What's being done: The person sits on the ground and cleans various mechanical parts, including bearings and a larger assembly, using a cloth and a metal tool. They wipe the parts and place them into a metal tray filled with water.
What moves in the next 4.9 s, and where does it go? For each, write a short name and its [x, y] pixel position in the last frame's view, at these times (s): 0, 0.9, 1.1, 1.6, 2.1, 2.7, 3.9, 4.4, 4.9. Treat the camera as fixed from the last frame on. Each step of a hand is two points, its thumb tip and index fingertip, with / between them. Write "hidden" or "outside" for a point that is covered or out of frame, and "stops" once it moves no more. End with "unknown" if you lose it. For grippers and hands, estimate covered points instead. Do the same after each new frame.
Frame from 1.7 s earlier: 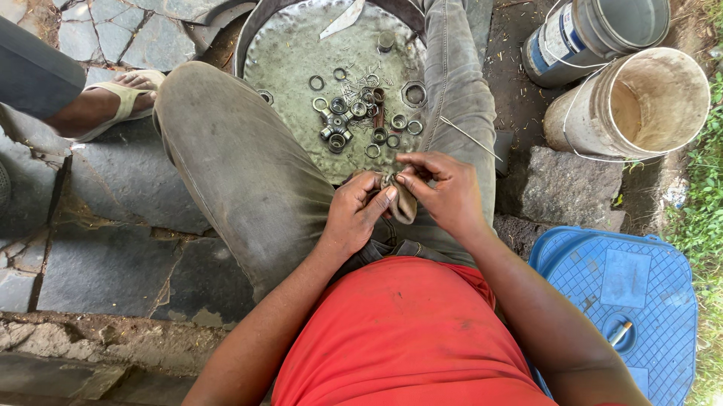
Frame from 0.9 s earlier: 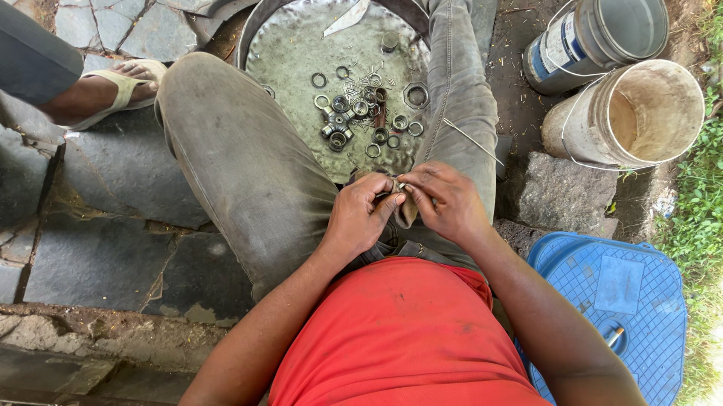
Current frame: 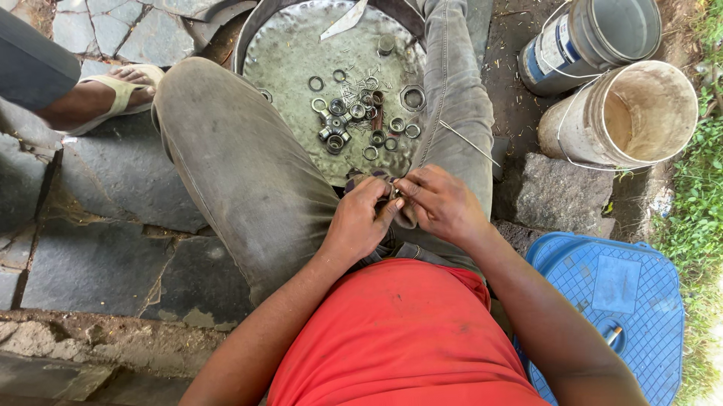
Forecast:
left hand: [399, 202]/[386, 198] [399, 203]/[386, 199] [399, 203]/[384, 200] [399, 199]/[390, 198] [401, 202]/[386, 198] [401, 197]/[389, 195] [400, 204]/[385, 200] [399, 201]/[386, 198] [386, 183]/[385, 189]
right hand: [413, 198]/[399, 183] [411, 197]/[399, 183] [410, 195]/[399, 185] [407, 186]/[402, 179] [418, 195]/[401, 182] [406, 184]/[401, 177] [410, 196]/[402, 184] [407, 186]/[404, 179] [426, 189]/[421, 181]

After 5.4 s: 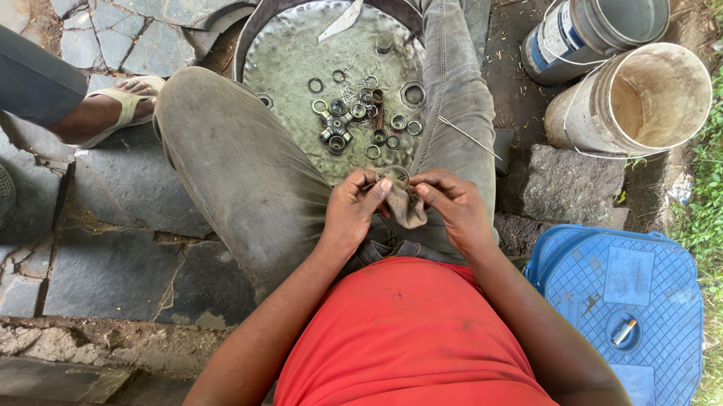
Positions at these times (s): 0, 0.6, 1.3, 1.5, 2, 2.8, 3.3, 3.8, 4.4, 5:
striped beige and purple cloth: [403, 198] [392, 191] [406, 217] [405, 218] [327, 78] outside outside outside outside [221, 61]
small shiny metal ring: [395, 177] [389, 197] [409, 182] [411, 185] hidden hidden hidden hidden hidden hidden
metal universal joint cross: hidden hidden hidden hidden hidden [333, 184] hidden hidden [341, 171] [364, 147]
left hand: [386, 184]/[386, 188] [394, 191]/[397, 188] [397, 193]/[401, 191] [399, 198]/[402, 192] [283, 86]/[287, 81] [251, 22]/[254, 33] [291, 27]/[292, 18] [307, 37]/[304, 30] [267, 65]/[267, 78] [199, 100]/[191, 92]
right hand: [421, 191]/[414, 185] [398, 218]/[394, 202] [424, 194]/[421, 166] [421, 193]/[414, 175] [420, 136]/[422, 125] [345, 179]/[340, 162] [336, 216]/[327, 213] [340, 230]/[331, 223] [330, 172]/[328, 164] [372, 133]/[358, 132]

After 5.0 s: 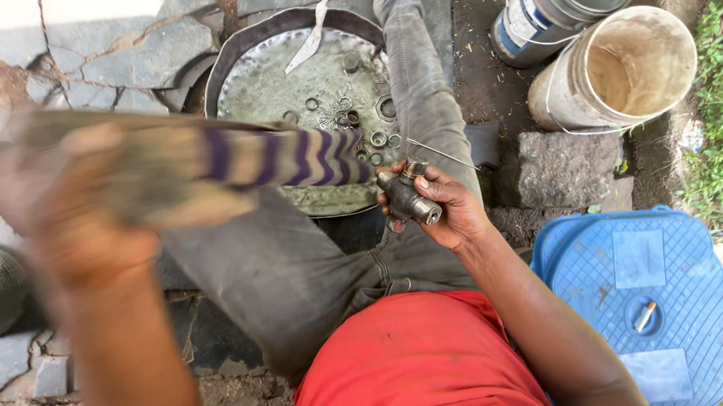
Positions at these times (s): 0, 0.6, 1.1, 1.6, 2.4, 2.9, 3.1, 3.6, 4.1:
striped beige and purple cloth: [209, 164] [241, 168] stops
metal universal joint cross: [408, 195] [407, 210] [390, 208] [395, 113] [399, 83] [411, 87] [415, 98] [408, 97] [407, 113]
thin metal rod tool: [442, 153] [442, 153] [473, 130] [501, 157] [617, 264] [567, 218] [541, 200] [481, 167] [440, 184]
left hand: [178, 154]/[166, 139] [324, 233]/[320, 190] [356, 174]/[395, 156] [357, 63]/[415, 63] [371, 33]/[405, 54] [390, 37]/[415, 57] [407, 59]/[404, 50] [408, 70]/[393, 53] [419, 84]/[399, 54]
right hand: [420, 180]/[398, 169] [396, 200]/[387, 182] [480, 125]/[487, 105] [487, 152]/[494, 146] [649, 267]/[660, 247] [574, 220]/[588, 213] [554, 197]/[554, 190] [485, 183]/[483, 162] [446, 185]/[427, 189]

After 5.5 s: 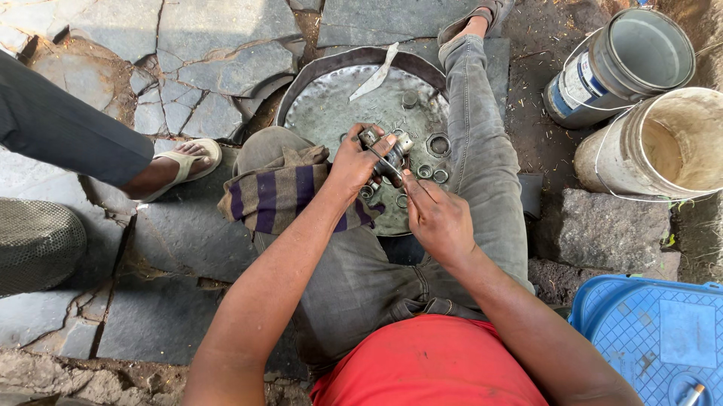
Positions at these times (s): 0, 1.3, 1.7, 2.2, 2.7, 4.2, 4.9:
metal universal joint cross: [384, 156] [373, 142] [377, 145] [380, 149] [383, 153] [382, 151] [386, 159]
thin metal rod tool: [398, 175] [449, 191] [438, 191] [418, 184] [418, 189] [420, 198] [413, 197]
left hand: [391, 139]/[380, 135] [367, 118]/[363, 122] [371, 122]/[367, 125] [375, 126]/[361, 122] [382, 130]/[376, 130] [373, 126]/[372, 126] [381, 130]/[379, 127]
right hand: [408, 197]/[403, 172] [455, 203]/[452, 191] [446, 203]/[443, 190] [430, 201]/[421, 181] [424, 194]/[416, 192] [428, 196]/[418, 190] [419, 200]/[415, 200]

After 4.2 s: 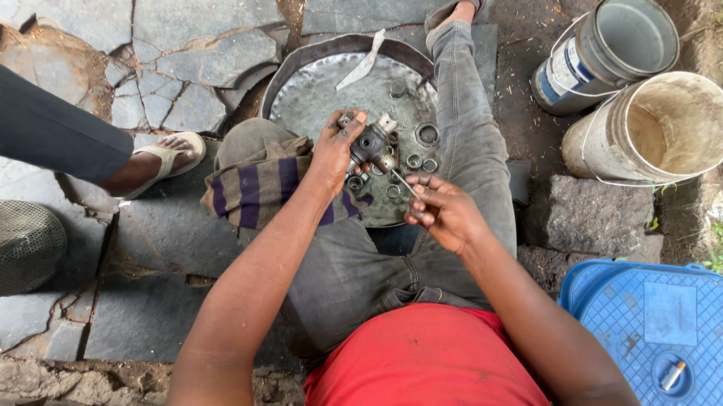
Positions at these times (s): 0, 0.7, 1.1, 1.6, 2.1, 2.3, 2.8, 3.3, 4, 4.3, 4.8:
metal universal joint cross: [371, 142] [375, 150] [380, 149] [384, 153] [385, 156] [385, 157] [369, 139] [367, 139] [375, 151] [369, 143] [371, 144]
thin metal rod tool: [410, 188] [403, 188] [405, 186] [410, 186] [406, 192] [407, 193] [414, 193] [427, 203] [365, 136] [370, 156] [382, 155]
left hand: [361, 117]/[361, 117] [369, 120]/[367, 117] [377, 126]/[376, 120] [383, 135]/[376, 126] [389, 137]/[385, 133] [389, 137]/[385, 135] [365, 122]/[363, 127] [361, 118]/[357, 123] [381, 137]/[371, 133] [367, 123]/[359, 123] [367, 127]/[358, 122]
right hand: [418, 186]/[408, 180] [409, 190]/[406, 191] [412, 189]/[405, 192] [412, 186]/[415, 186] [407, 195]/[397, 201] [408, 197]/[399, 201] [420, 207]/[419, 198] [433, 214]/[421, 209] [394, 172]/[384, 146] [394, 192]/[379, 161] [400, 183]/[387, 179]

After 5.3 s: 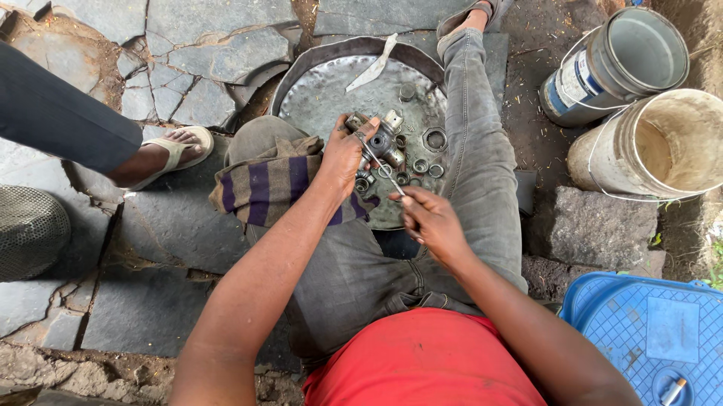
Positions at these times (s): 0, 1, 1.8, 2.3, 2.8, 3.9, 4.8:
metal universal joint cross: [378, 139] [382, 152] [389, 157] [399, 147] [403, 152] stops
thin metal rod tool: [386, 171] [426, 164] [422, 151] [432, 178] [425, 186] [429, 179] [409, 169]
left hand: [376, 120]/[368, 120] [393, 138]/[377, 133] [396, 147]/[381, 138] [408, 147]/[388, 134] [409, 151]/[396, 138] [408, 150]/[393, 141] [404, 143]/[390, 137]
right hand: [405, 200]/[391, 199] [454, 179]/[444, 168] [446, 152]/[436, 147] [452, 186]/[438, 193] [431, 188]/[414, 189] [431, 187]/[424, 172] [423, 190]/[416, 175]

